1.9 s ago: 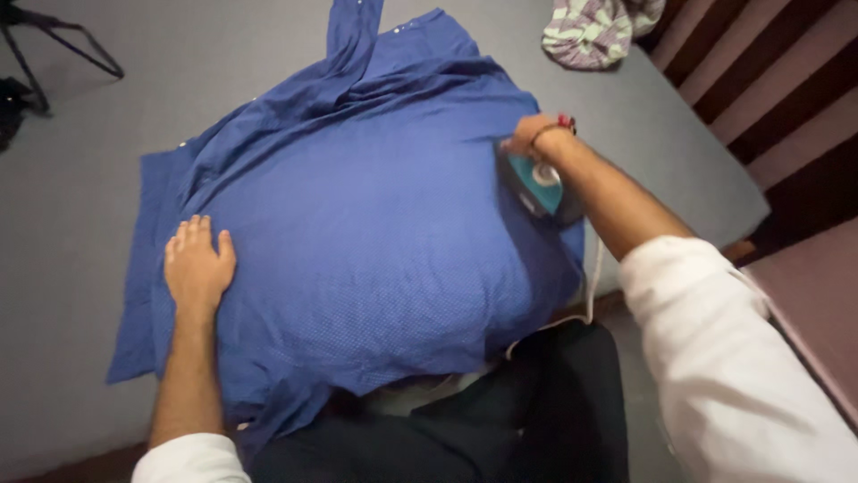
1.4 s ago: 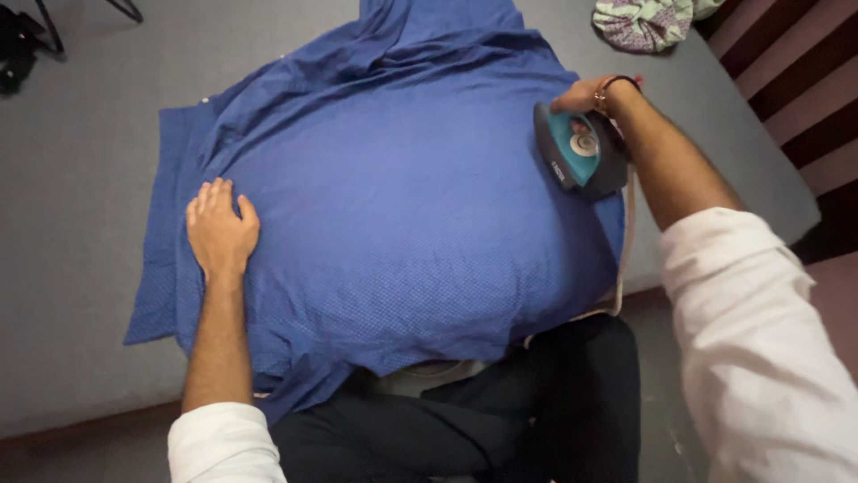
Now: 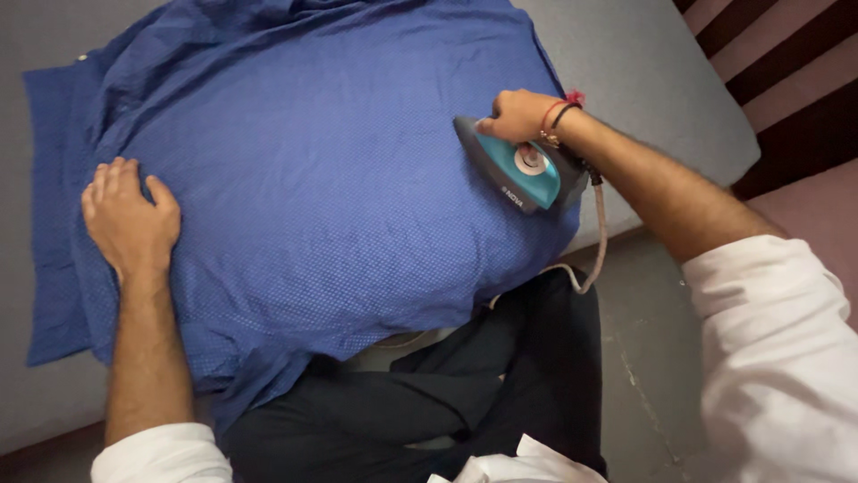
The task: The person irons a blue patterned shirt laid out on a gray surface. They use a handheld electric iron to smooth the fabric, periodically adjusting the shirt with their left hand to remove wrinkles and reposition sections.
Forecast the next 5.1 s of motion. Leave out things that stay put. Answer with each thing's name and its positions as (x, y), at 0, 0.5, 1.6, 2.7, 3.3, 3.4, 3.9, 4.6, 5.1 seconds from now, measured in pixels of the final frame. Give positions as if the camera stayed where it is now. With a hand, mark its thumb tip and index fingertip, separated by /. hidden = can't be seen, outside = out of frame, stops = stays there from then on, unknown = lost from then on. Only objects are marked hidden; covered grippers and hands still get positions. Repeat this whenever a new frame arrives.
teal and black electric iron: (526, 165) (530, 105) (514, 80) (286, 50) (354, 148) (377, 172) (388, 77) (410, 96) (477, 229)
left hand: (146, 188)/(131, 170) (147, 186)/(131, 173) (148, 179)/(129, 167) (149, 179)/(127, 161) (149, 179)/(128, 161) (149, 180)/(127, 162) (150, 179)/(126, 160) (146, 187)/(121, 169) (161, 217)/(129, 191)
right hand: (479, 124)/(504, 124) (511, 48)/(525, 46) (474, 39)/(502, 27) (217, 47)/(237, 47) (297, 169)/(320, 156) (319, 192)/(343, 181) (339, 61)/(352, 64) (364, 94)/(378, 91) (415, 224)/(438, 220)

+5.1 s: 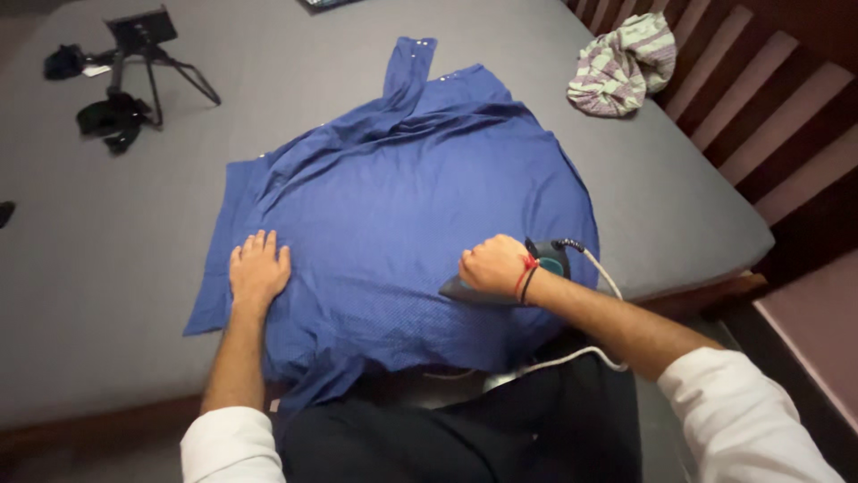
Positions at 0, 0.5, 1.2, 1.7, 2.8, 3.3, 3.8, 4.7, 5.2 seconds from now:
teal and black electric iron: (512, 276) (497, 211) (498, 156) (498, 195) (710, 171) (668, 155) (667, 172) stops
left hand: (283, 251)/(268, 232) (245, 270)/(229, 254) (244, 270)/(233, 256) (243, 268)/(231, 256) (243, 268)/(232, 260) (227, 360)/(207, 345) outside/(266, 474) outside (223, 415)/(225, 338)
right hand: (463, 267)/(481, 267) (461, 200)/(469, 201) (458, 132)/(466, 136) (460, 192)/(471, 192) (746, 166)/(764, 157) (678, 177)/(699, 149) (682, 188)/(694, 162) (692, 183)/(702, 181) (458, 332)/(442, 285)

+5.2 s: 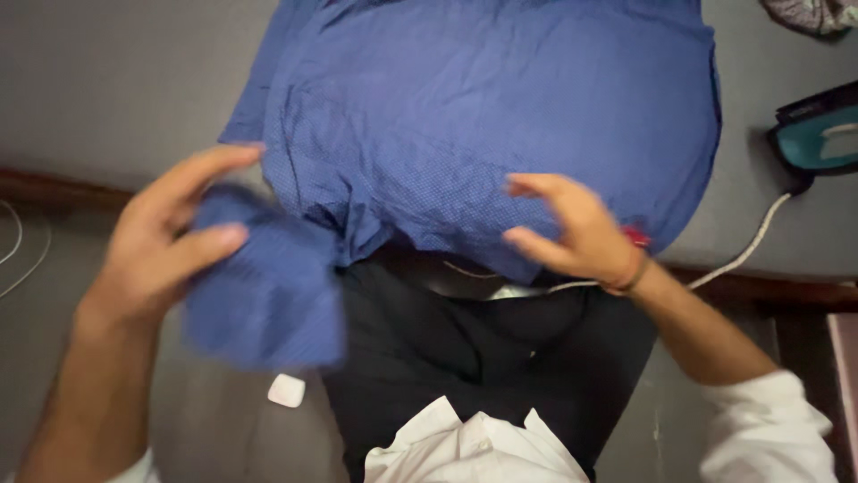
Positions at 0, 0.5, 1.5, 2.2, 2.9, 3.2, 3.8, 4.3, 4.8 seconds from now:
blue patterned shirt: (476, 114) (480, 119) (475, 122) (476, 128) (477, 119) (468, 120) (457, 118) (440, 125) (438, 123)
left hand: (238, 239)/(252, 157) (442, 21)/outside (357, 126)/(360, 130) (342, 145)/(333, 133) (336, 133)/(331, 125) (346, 133)/(340, 112) (571, 78)/(556, 45) (617, 43)/(610, 35) (607, 68)/(618, 37)
right hand: (508, 237)/(511, 176) (548, 20)/(541, 21) outside/(607, 0) (634, 89)/(655, 99) (701, 1)/outside (637, 69)/(643, 58) (643, 83)/(656, 84) (654, 90)/(663, 77) (649, 89)/(664, 83)

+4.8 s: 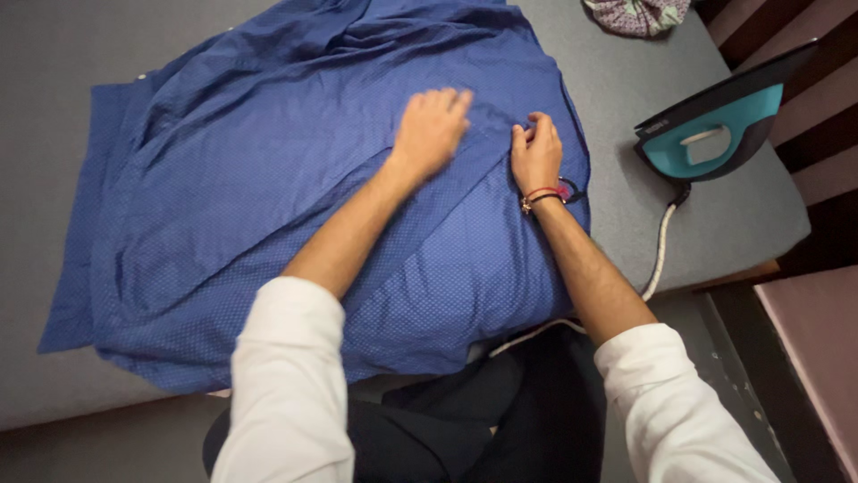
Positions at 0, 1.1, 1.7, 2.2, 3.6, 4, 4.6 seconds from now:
blue patterned shirt: (335, 195) (344, 204) (316, 227) (315, 238) (319, 233) (320, 237) (320, 240)
left hand: (466, 126)/(465, 95) (184, 272)/(182, 259) (317, 372)/(291, 343) (282, 380)/(268, 349) (326, 353)/(326, 331) (295, 368)/(288, 351) (273, 371)/(269, 352)
right hand: (517, 128)/(530, 119) (438, 148)/(455, 111) (418, 171)/(422, 140) (337, 340)/(313, 331) (367, 318)/(339, 303) (373, 294)/(363, 290) (331, 346)/(305, 338)

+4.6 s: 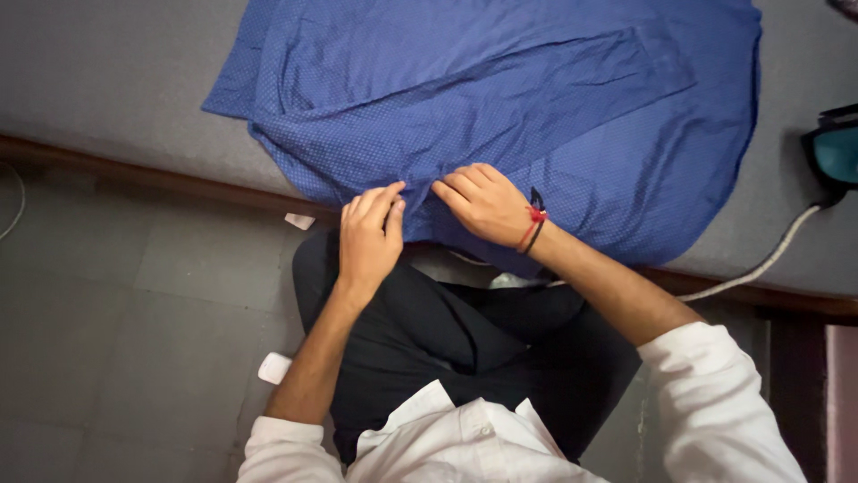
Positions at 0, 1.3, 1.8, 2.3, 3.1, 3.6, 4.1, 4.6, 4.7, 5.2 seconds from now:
left hand: (399, 202)/(400, 185) (417, 184)/(417, 144) (449, 197)/(457, 173) (416, 218)/(413, 216) (441, 226)/(436, 201) (468, 137)/(460, 97) (349, 75)/(329, 44) (510, 146)/(504, 102) (483, 127)/(472, 82) (405, 87)/(387, 44)
right hand: (450, 204)/(436, 185) (476, 192)/(458, 173) (476, 178)/(476, 164) (479, 192)/(480, 178) (526, 178)/(522, 155) (553, 119)/(590, 76) (626, 95)/(669, 57) (552, 73)/(597, 42) (579, 69)/(626, 41) (626, 47)/(664, 21)

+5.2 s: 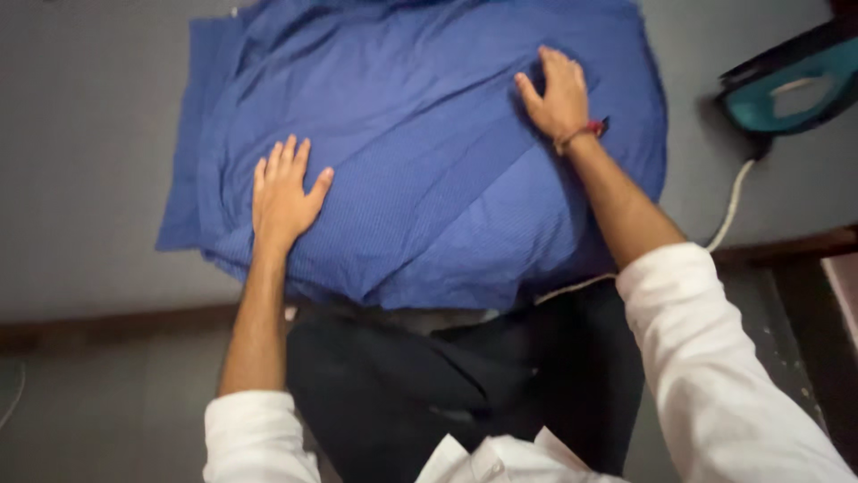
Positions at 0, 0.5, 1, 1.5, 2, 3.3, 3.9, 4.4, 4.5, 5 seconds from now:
teal and black electric iron: (791, 89) (791, 89) (749, 45) (374, 185) (466, 103) (468, 154) (436, 187) (458, 173) (429, 196) (480, 133)
left hand: (330, 173)/(304, 141) (326, 176)/(304, 149) (259, 214)/(245, 197) (252, 214)/(241, 198) (243, 213)/(229, 193) (226, 211)/(210, 196) (225, 211)/(210, 197) (355, 226)/(344, 200) (345, 225)/(325, 195) (273, 217)/(258, 188)
right hand: (518, 75)/(544, 42) (829, 120)/outside (774, 63)/(779, 36) (340, 187)/(360, 170) (422, 81)/(453, 83) (432, 149)/(460, 141) (391, 193)/(420, 180) (419, 166)/(450, 160) (390, 195)/(418, 188) (438, 119)/(460, 118)

